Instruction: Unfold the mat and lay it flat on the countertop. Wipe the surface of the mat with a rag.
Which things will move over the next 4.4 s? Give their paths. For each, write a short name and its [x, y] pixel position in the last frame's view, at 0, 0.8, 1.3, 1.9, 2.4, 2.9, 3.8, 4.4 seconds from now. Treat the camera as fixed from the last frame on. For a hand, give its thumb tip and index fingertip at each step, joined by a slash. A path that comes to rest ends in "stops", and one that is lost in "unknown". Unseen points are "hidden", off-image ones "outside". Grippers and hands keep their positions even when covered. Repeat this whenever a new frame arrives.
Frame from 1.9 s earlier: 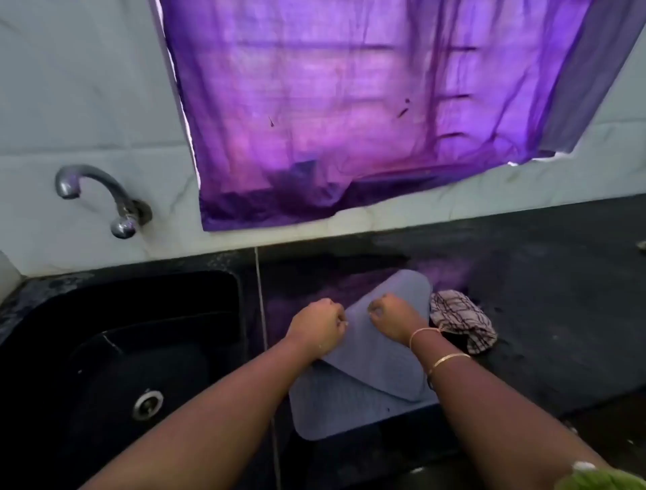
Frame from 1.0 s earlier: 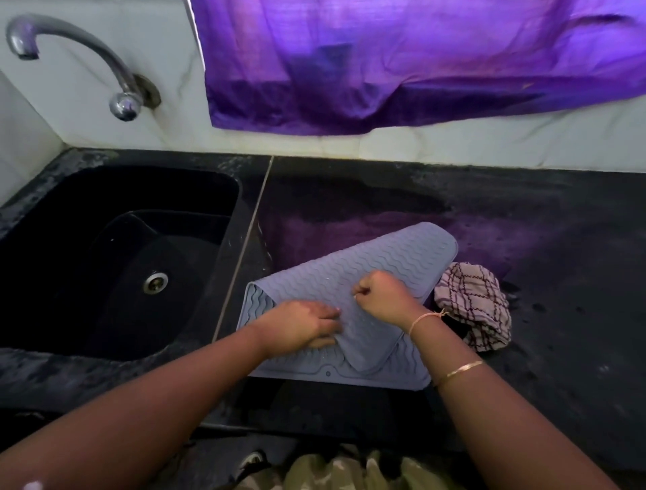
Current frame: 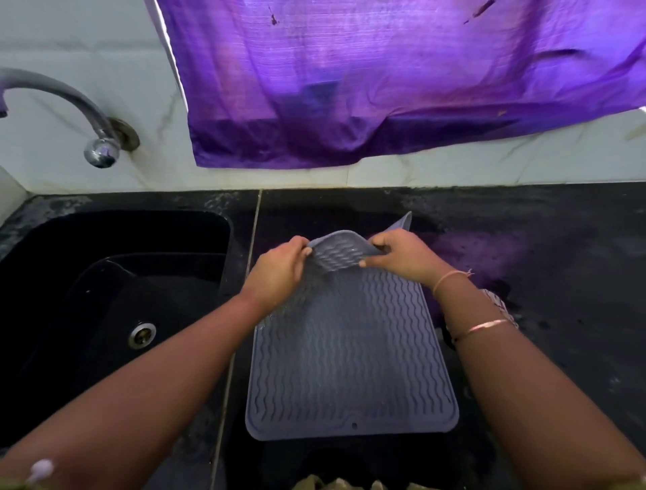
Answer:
checkered rag: [499, 305] [499, 305] [460, 323] [350, 249] [320, 263] [323, 252] [303, 287] [317, 203]
left hand: [308, 246]/[308, 247] [320, 284]/[312, 256] [319, 292]/[312, 266] [348, 253]/[342, 240] [310, 229]/[315, 222] [291, 248]/[280, 256] [293, 264]/[322, 278] [274, 310]/[269, 268]
right hand: [358, 263]/[367, 264] [424, 276]/[420, 266] [452, 287]/[458, 282] [368, 220]/[366, 214] [329, 257]/[334, 196] [319, 219]/[335, 218] [286, 280]/[297, 247] [319, 209]/[324, 196]

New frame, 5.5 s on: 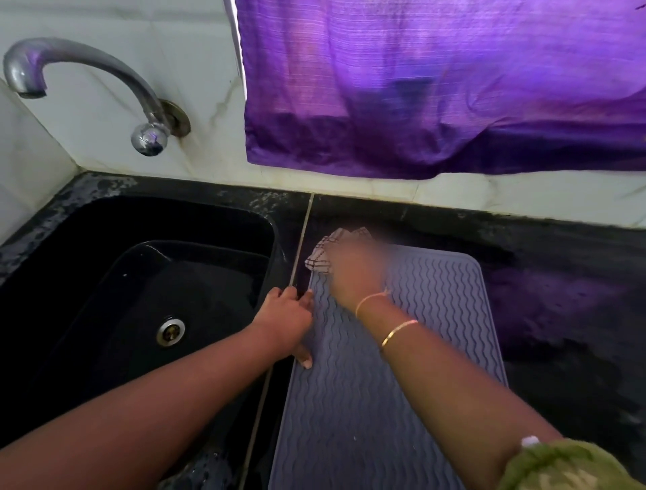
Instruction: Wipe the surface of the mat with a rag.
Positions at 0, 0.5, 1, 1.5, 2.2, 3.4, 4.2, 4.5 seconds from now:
checkered rag: [329, 251] [324, 254] [319, 315] [311, 288] [332, 236] [317, 275] [336, 319] [304, 340]
left hand: [313, 360]/[314, 292] [305, 380]/[315, 295] [297, 381]/[318, 296] [300, 267]/[318, 249] [311, 284]/[323, 245] [306, 263]/[321, 245] [316, 279]/[323, 257] [304, 331]/[319, 300]
right hand: [338, 277]/[327, 241] [338, 267]/[325, 239] [331, 337]/[316, 318] [325, 309]/[308, 280] [336, 257]/[335, 232] [320, 285]/[321, 286] [342, 314]/[333, 317] [302, 350]/[313, 338]

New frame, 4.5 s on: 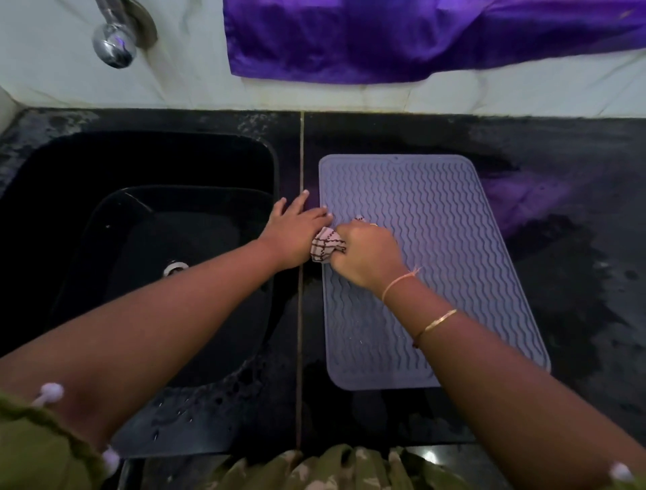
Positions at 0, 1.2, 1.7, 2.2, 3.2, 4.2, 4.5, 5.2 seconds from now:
checkered rag: [329, 243] [366, 276] [332, 331] [364, 327] [333, 360] [350, 368] [388, 344] [343, 353]
left hand: [324, 239]/[333, 211] [328, 266]/[340, 236] [330, 286]/[334, 237] [334, 282]/[334, 239] [327, 292]/[335, 241] stops
right hand: [330, 251]/[337, 242] [367, 264]/[361, 263] [342, 333]/[335, 325] [371, 325]/[363, 316] [347, 377]/[345, 343] [366, 376]/[337, 359] [403, 341]/[379, 334] [355, 364]/[334, 348]

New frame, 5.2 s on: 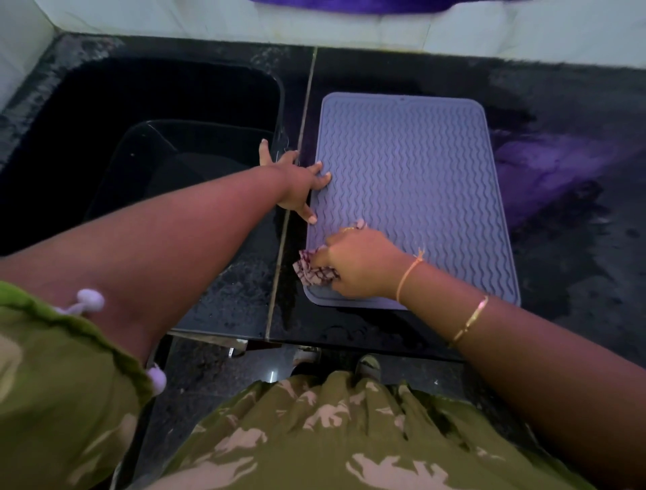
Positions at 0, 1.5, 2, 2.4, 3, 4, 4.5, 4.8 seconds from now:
checkered rag: [316, 267] [356, 87] [355, 123] [357, 98] [358, 115] [349, 185] [349, 270] [355, 224]
left hand: [317, 221]/[329, 172] [324, 183]/[345, 124] [327, 183]/[343, 130] [328, 183]/[342, 121] [330, 181]/[343, 122] [332, 198]/[337, 170] [334, 199]/[334, 163] [330, 196]/[332, 190]
right hand: [324, 276]/[310, 263] [359, 100]/[360, 79] [359, 142]/[357, 123] [357, 126]/[364, 105] [361, 115]/[363, 104] [360, 203]/[349, 183] [361, 276]/[339, 265] [364, 224]/[348, 220]

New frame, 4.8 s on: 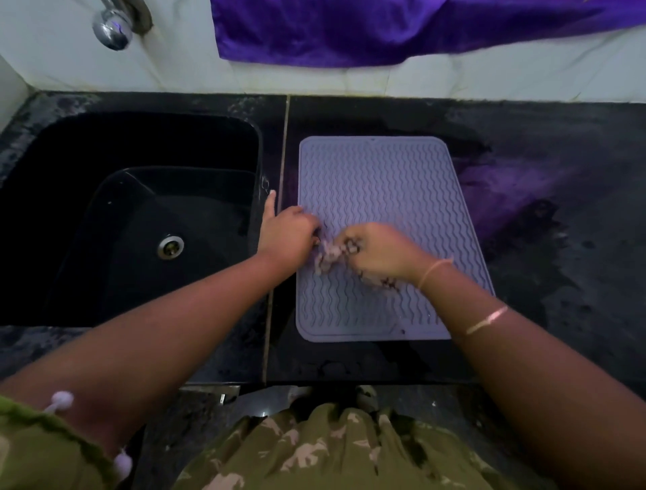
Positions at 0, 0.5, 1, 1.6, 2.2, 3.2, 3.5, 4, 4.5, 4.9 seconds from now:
checkered rag: [342, 258] [337, 280] [352, 280] [364, 298] [380, 154] [345, 192] [352, 165] [361, 222] [363, 170] [350, 177]
left hand: [315, 232]/[316, 226] [318, 269]/[318, 221] [318, 270]/[318, 220] [320, 271]/[319, 219] [322, 218]/[320, 180] [325, 222]/[312, 152] stops
right hand: [350, 257]/[335, 254] [351, 294]/[329, 276] [360, 284]/[335, 275] [376, 300]/[357, 292] [392, 140]/[380, 132] [351, 196]/[351, 174] [356, 155]/[355, 136] [344, 190]/[357, 174] [357, 152]/[366, 134] [345, 186]/[347, 165]

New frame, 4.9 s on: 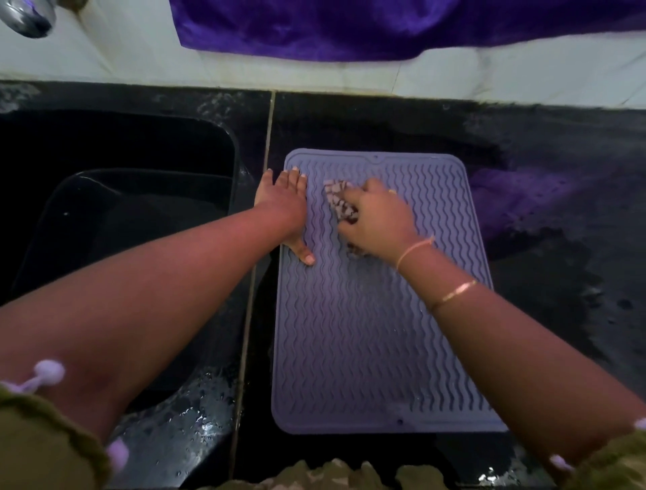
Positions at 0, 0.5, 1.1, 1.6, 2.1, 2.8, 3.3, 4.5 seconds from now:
checkered rag: [344, 207] [358, 225] [349, 310] [347, 272] [387, 385] [387, 392] [381, 322] [390, 387]
left hand: [315, 265]/[300, 169] [314, 262]/[299, 169] [315, 261]/[302, 175] [311, 346]/[316, 258] stops
right hand: [338, 220]/[341, 191] [340, 210]/[349, 185] [338, 337]/[348, 303] [344, 296]/[350, 263] [365, 382]/[342, 356] [366, 388]/[350, 363] [365, 308]/[353, 283] [370, 372]/[351, 350]

